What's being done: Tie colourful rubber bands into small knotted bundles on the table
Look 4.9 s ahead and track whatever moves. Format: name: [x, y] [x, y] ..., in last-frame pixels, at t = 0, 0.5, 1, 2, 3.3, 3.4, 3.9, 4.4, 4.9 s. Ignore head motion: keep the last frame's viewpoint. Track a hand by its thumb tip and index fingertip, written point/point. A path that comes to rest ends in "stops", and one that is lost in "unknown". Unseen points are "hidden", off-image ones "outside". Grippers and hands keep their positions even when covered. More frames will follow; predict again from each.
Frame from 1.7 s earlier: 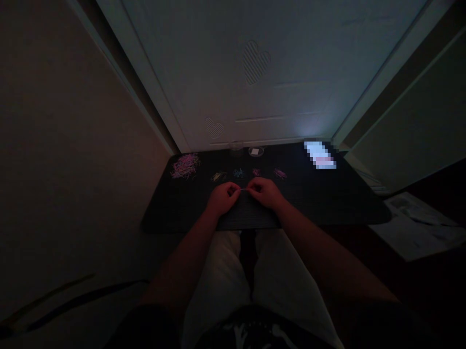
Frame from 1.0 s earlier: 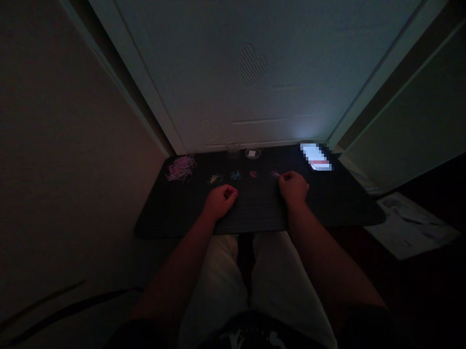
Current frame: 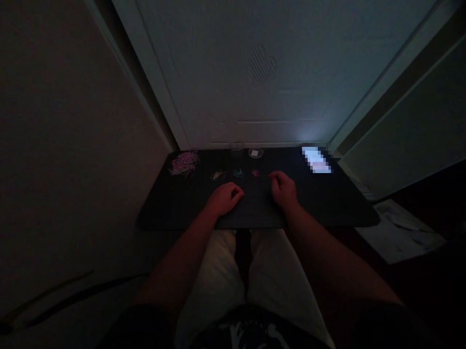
right hand: [272, 180]/[267, 178] [245, 195]/[244, 193] [244, 192]/[241, 188] [244, 192]/[243, 192] [243, 191]/[244, 193] [243, 190]/[244, 192] [245, 194]/[245, 194] [245, 197]/[245, 196] [242, 194]/[239, 188]

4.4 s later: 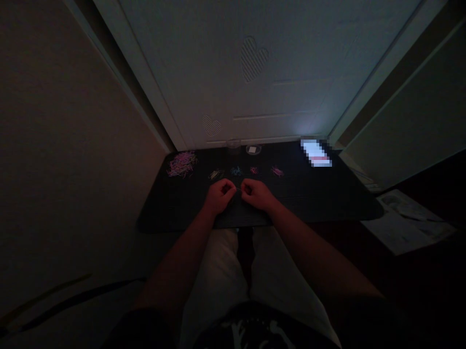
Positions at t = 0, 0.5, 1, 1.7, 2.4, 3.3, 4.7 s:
right hand: [244, 195]/[244, 194] [241, 193]/[237, 187] [243, 191]/[241, 192] stops

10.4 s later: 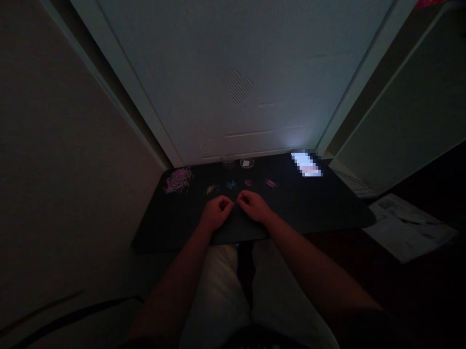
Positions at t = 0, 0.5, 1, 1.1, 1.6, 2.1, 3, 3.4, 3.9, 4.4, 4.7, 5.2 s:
yellow-green rubber band: [235, 202] [235, 202] [232, 203] [234, 204] [235, 202] [235, 201] [236, 202] [236, 202] [235, 202] [212, 190] [215, 188] [216, 187]
left hand: [233, 205]/[232, 206] [232, 206]/[232, 207] [232, 205]/[232, 207] [233, 205]/[232, 207] [232, 205]/[231, 207] [233, 204]/[231, 207] [230, 204]/[232, 204] [233, 205]/[232, 205] [232, 205]/[232, 206] [214, 194]/[213, 185] [219, 191]/[217, 183] [214, 189]/[219, 183]

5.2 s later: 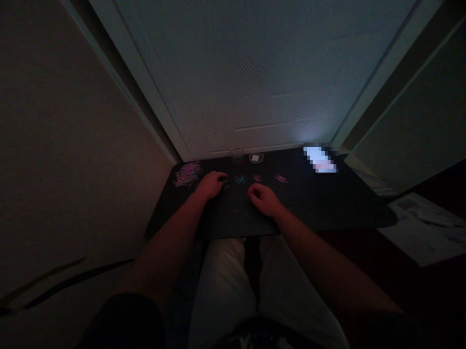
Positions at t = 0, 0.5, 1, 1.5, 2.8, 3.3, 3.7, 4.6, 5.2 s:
left hand: [222, 183]/[228, 177] [224, 184]/[229, 179] [220, 179]/[223, 178] [215, 195]/[218, 188] [239, 200]/[239, 199] [239, 200]/[239, 200] [239, 200]/[239, 199] [241, 203]/[240, 202] [241, 203]/[240, 203]
right hand: [250, 195]/[249, 196] [250, 196]/[249, 197] [250, 196]/[248, 197] [238, 210]/[233, 207] [246, 197]/[245, 200] [245, 200]/[243, 200] stops

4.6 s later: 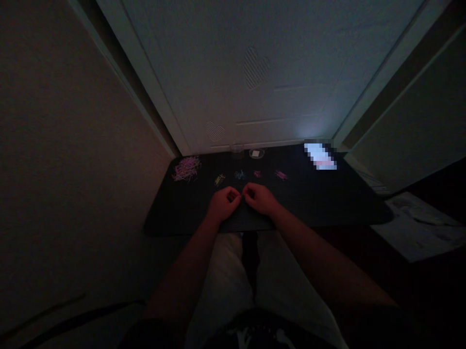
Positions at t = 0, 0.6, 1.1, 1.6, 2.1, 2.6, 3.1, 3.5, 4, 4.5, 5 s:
reddish-pink rubber band: [242, 195] [242, 195] [244, 196] [242, 197] [242, 194] [246, 189] [246, 188] [247, 186] [248, 187] [247, 187] [253, 181]
left hand: [240, 198]/[239, 198] [240, 198]/[239, 198] [239, 199]/[239, 200] [240, 198]/[239, 198] [239, 198]/[238, 198] [242, 203]/[242, 204] [244, 210]/[244, 210] [243, 208]/[243, 209] [242, 204]/[241, 201] [241, 201]/[241, 201] [242, 208]/[241, 208]
right hand: [246, 197]/[244, 197] [245, 197]/[243, 198] [249, 189]/[248, 191] [244, 197]/[243, 199] [245, 195]/[245, 196] [248, 189]/[248, 192] [248, 187]/[248, 190] [249, 187]/[248, 189] [249, 187]/[249, 189] [248, 188]/[248, 190] [254, 182]/[254, 186]

